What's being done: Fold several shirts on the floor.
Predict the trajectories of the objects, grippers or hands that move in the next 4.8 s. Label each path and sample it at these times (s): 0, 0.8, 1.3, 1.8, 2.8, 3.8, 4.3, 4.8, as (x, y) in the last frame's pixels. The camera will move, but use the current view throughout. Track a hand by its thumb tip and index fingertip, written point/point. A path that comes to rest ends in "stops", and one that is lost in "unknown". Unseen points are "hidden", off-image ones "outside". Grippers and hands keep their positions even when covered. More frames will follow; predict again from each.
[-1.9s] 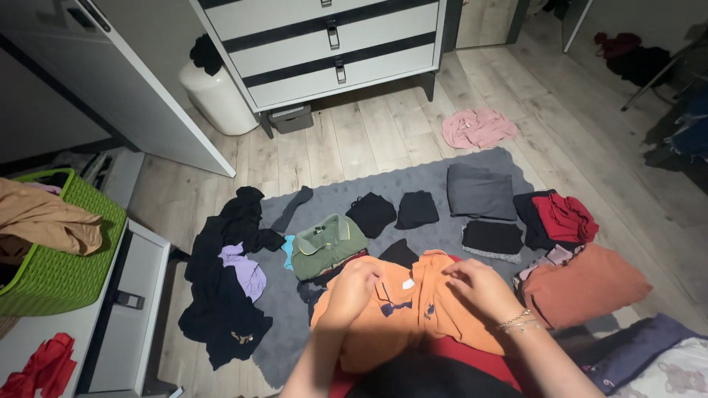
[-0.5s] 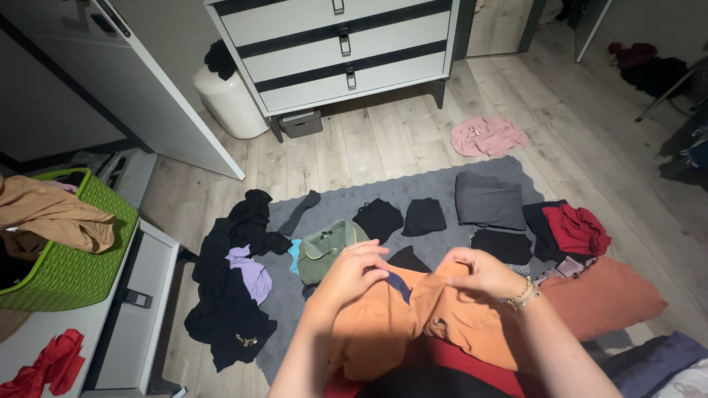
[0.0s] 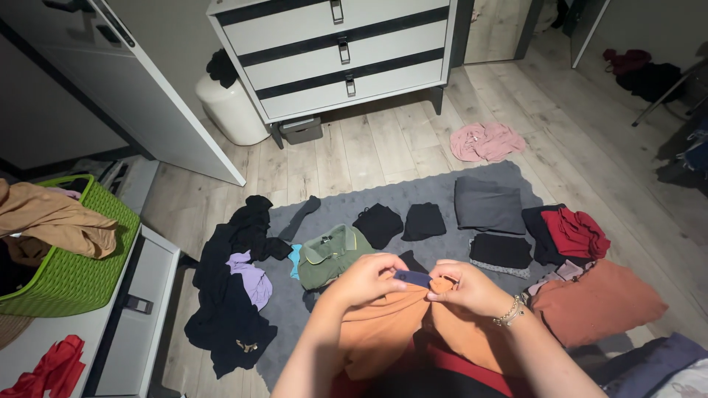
left hand: (405, 288)/(403, 277) (396, 282)/(403, 281) (414, 278)/(419, 270) (420, 281)/(419, 268) (422, 301)/(424, 288) (421, 300)/(413, 297) (419, 301)/(418, 298) (419, 305)/(416, 298)
right hand: (428, 299)/(429, 290) (452, 295)/(450, 293) (429, 291)/(429, 285) (427, 285)/(432, 276) (430, 301)/(427, 297) (433, 304)/(427, 300) (433, 303)/(432, 304) (433, 303)/(435, 304)

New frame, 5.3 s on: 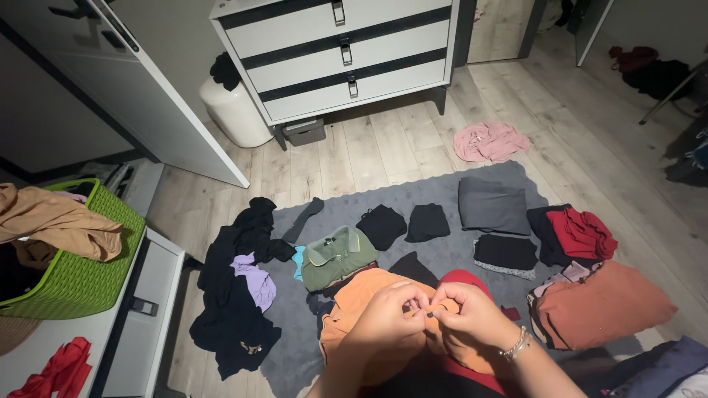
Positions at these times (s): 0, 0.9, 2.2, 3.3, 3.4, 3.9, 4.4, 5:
orange polo shirt: (404, 337) (406, 321) (419, 302) (423, 299) (425, 301) (424, 296) (431, 281) (437, 183)
left hand: (420, 314)/(422, 308) (360, 306)/(347, 292) (385, 340)/(388, 330) (382, 298)/(376, 294) (382, 294)/(377, 291) (380, 277)/(374, 276) (382, 272)/(374, 263) (319, 126)/(328, 110)
right hand: (437, 313)/(438, 309) (459, 306)/(474, 294) (493, 320)/(486, 304) (482, 299)/(489, 293) (482, 298)/(490, 295) (475, 288)/(482, 284) (483, 277)/(493, 278) (602, 87)/(591, 78)

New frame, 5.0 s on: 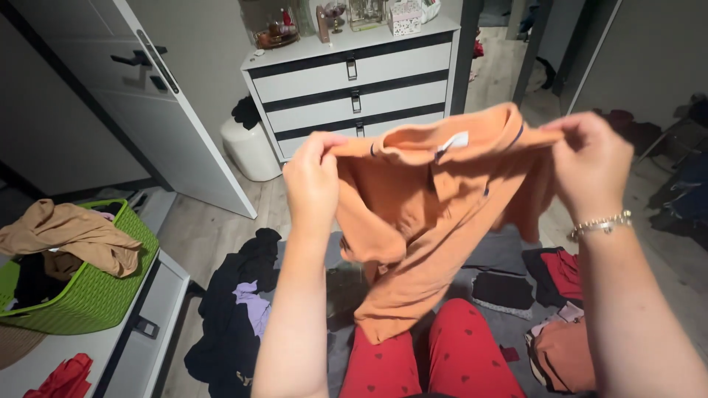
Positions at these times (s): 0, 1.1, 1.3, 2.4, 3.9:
orange polo shirt: (426, 210) (441, 233) (441, 211) (427, 314) (440, 359)
left hand: (331, 157)/(340, 146) (353, 130)/(360, 122) (358, 101)/(366, 91) (383, 293)/(383, 284) (415, 323)/(396, 316)
right hand: (557, 141)/(548, 134) (539, 132)/(530, 117) (538, 93)/(516, 79) (480, 291)/(461, 289) (473, 308)/(478, 329)

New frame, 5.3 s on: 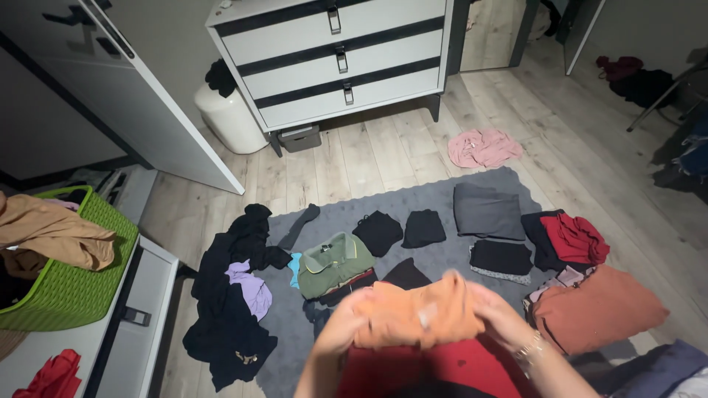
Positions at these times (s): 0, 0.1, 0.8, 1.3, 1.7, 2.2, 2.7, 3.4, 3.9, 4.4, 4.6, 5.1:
orange polo shirt: (418, 314) (409, 298) (410, 301) (325, 220) (335, 240) (332, 253) stops
navy garment with gold print: (229, 346) (229, 346) (229, 346) (229, 346) (229, 346) (229, 346) (230, 333) (207, 297) (200, 257) (359, 254) (409, 246) (443, 269)
left hand: (375, 329)/(387, 318) (370, 299)/(369, 284) (383, 303)/(365, 273) (307, 246)/(308, 234) (326, 267)/(326, 260) (291, 304)/(283, 292) (267, 325)/(266, 324) (201, 311)/(199, 300) (122, 273)/(100, 229) (215, 224)/(146, 178) (337, 212)/(300, 150) (429, 226)/(429, 212)
right hand: (468, 299)/(448, 283) (454, 293)/(448, 285) (441, 308)/(444, 274) (358, 217)/(351, 207) (354, 264)/(344, 242) (345, 274)/(335, 252) (352, 269)/(338, 249) (318, 281)/(304, 252) (292, 277)/(280, 255) (449, 208)/(430, 204) (493, 175)/(467, 173) (506, 230)/(498, 228)

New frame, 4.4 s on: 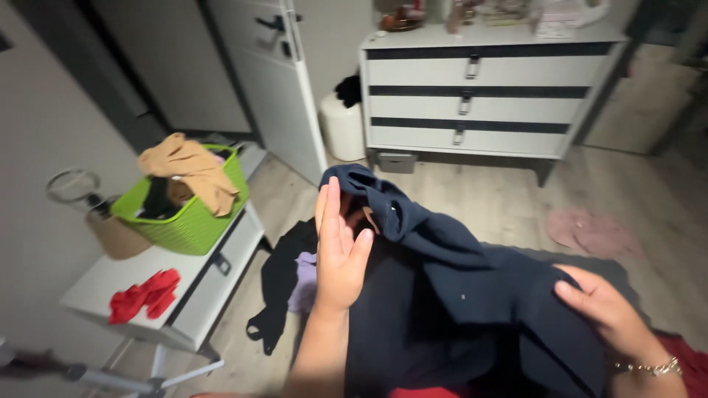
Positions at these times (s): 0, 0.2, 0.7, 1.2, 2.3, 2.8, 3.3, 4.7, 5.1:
navy garment with gold print: (465, 298) (517, 308) (528, 341) (520, 346) (567, 304) (541, 321) (553, 304) (510, 389) (503, 390)
left hand: (369, 231)/(335, 180) (467, 255)/(460, 194) (546, 299)/(546, 284) (550, 246)/(564, 243) (466, 216)/(460, 205) (525, 210)/(515, 199) (601, 256)/(611, 234) (462, 383)/(471, 387) outside
right hand: (563, 287)/(539, 275) (634, 273)/(598, 260) (622, 333)/(611, 327) (563, 353)/(548, 341) outside (687, 262)/(644, 250) (608, 299)/(633, 271) unknown

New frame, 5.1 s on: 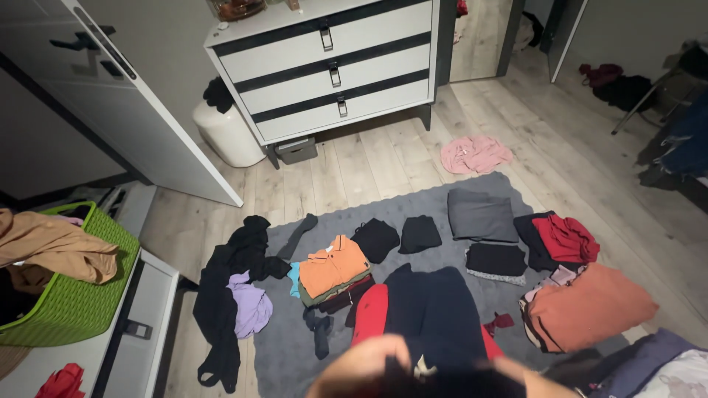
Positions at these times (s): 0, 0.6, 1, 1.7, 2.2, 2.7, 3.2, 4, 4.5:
navy garment with gold print: (434, 326) (430, 328) (433, 328) (420, 304) (423, 297) (455, 252) (582, 182) hidden hidden
left hand: (389, 363)/(403, 360) (437, 395)/(441, 339) (420, 370)/(429, 359) (410, 271)/(409, 256) (438, 308)/(432, 282) (421, 269)/(423, 247) (415, 262)/(417, 248) (365, 258)/(365, 251) (292, 291)/(291, 285)

